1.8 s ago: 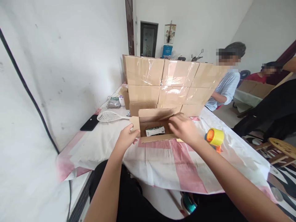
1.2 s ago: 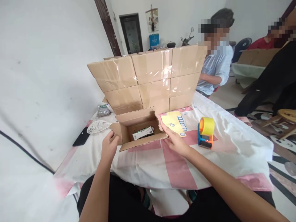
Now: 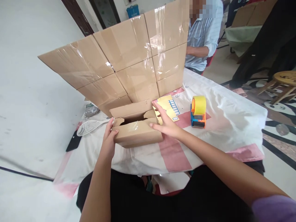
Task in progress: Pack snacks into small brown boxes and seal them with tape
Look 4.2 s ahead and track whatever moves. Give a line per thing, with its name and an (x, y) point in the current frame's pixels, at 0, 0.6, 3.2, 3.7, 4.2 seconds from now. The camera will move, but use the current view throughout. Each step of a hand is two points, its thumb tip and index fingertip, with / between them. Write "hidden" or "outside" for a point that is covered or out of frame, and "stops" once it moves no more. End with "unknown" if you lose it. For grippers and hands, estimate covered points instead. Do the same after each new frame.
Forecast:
blue and orange tape dispenser with yellow roll: (198, 111) (198, 111) hidden hidden (187, 113)
left hand: (117, 129)/(113, 118) (132, 130)/(131, 122) (140, 125)/(134, 117) stops
right hand: (150, 124)/(153, 102) (156, 121)/(150, 115) unknown

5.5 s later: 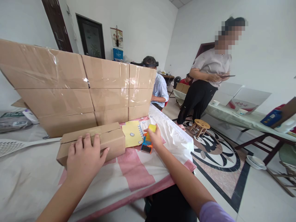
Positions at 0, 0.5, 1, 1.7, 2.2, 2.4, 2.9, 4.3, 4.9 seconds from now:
blue and orange tape dispenser with yellow roll: hidden (149, 138) (148, 137) (152, 139) (141, 157) (140, 158) (139, 161) stops
left hand: (105, 147)/(95, 137) (105, 146)/(95, 136) (107, 146)/(99, 134) (111, 147)/(105, 133) (140, 162)/(132, 138) (138, 161)/(132, 139) (137, 163)/(130, 140) (135, 163)/(128, 140) (138, 163)/(127, 139)

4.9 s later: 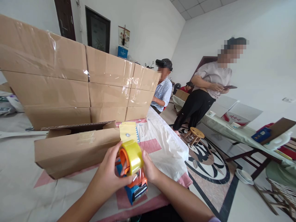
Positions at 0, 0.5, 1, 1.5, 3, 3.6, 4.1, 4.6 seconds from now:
blue and orange tape dispenser with yellow roll: (132, 169) (132, 168) (133, 168) (133, 167) (141, 151) (150, 144) (149, 144) (147, 143)
left hand: (132, 170)/(122, 142) (132, 169)/(122, 142) (132, 170)/(123, 142) (132, 170)/(122, 141) (138, 168)/(131, 178) (145, 180)/(136, 190) (143, 185)/(132, 193) (143, 179)/(132, 188)
right hand: (143, 149)/(125, 149) (144, 145)/(124, 148) (147, 145)/(126, 151) (147, 143)/(126, 147) (154, 138)/(140, 140) (162, 129)/(148, 134) unknown

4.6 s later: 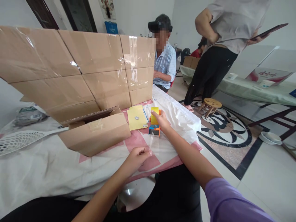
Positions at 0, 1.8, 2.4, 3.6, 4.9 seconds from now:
strip of clear tape: (151, 144) hidden (146, 147) (149, 144) (153, 143)
right hand: (151, 110)/(155, 112) (150, 117)/(151, 119) (151, 117)/(151, 119) (151, 118)/(149, 119) (162, 106)/(157, 113)

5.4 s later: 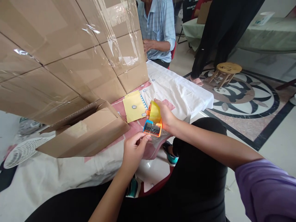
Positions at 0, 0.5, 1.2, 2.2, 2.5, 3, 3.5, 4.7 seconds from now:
blue and orange tape dispenser with yellow roll: (155, 116) (153, 120) (152, 121) (151, 123) (149, 123) (149, 122) (134, 110) (143, 120)
strip of clear tape: (151, 136) (151, 141) (150, 141) (149, 144) (148, 145) (149, 144) (135, 140) (140, 145)
left hand: (148, 135)/(151, 139) (151, 140)/(151, 139) (149, 139)/(148, 148) (147, 141)/(149, 147) (151, 143)/(147, 149) (148, 142)/(146, 153) (131, 143)/(138, 149) (137, 142)/(144, 144)

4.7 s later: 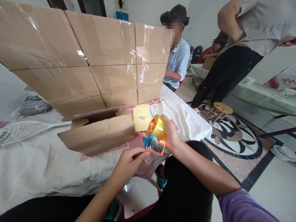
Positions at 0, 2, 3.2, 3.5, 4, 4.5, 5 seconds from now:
blue and orange tape dispenser with yellow roll: (156, 134) (169, 131) (169, 127) (165, 129) (166, 134) (163, 117) (167, 116)
strip of clear tape: (150, 157) (152, 150) (151, 149) (151, 150) (100, 138) (93, 140) (113, 147)
left hand: (149, 153)/(152, 157) (152, 152)/(145, 159) (151, 152)/(145, 160) (150, 151)/(144, 160) (100, 141)/(99, 139) (86, 141)/(91, 144) (109, 147)/(112, 153)
right hand: (161, 116)/(155, 119) (173, 110)/(164, 115) (174, 108)/(163, 115) (173, 108)/(163, 115) (168, 110)/(160, 117) (163, 104)/(160, 109) (142, 127)/(143, 123)

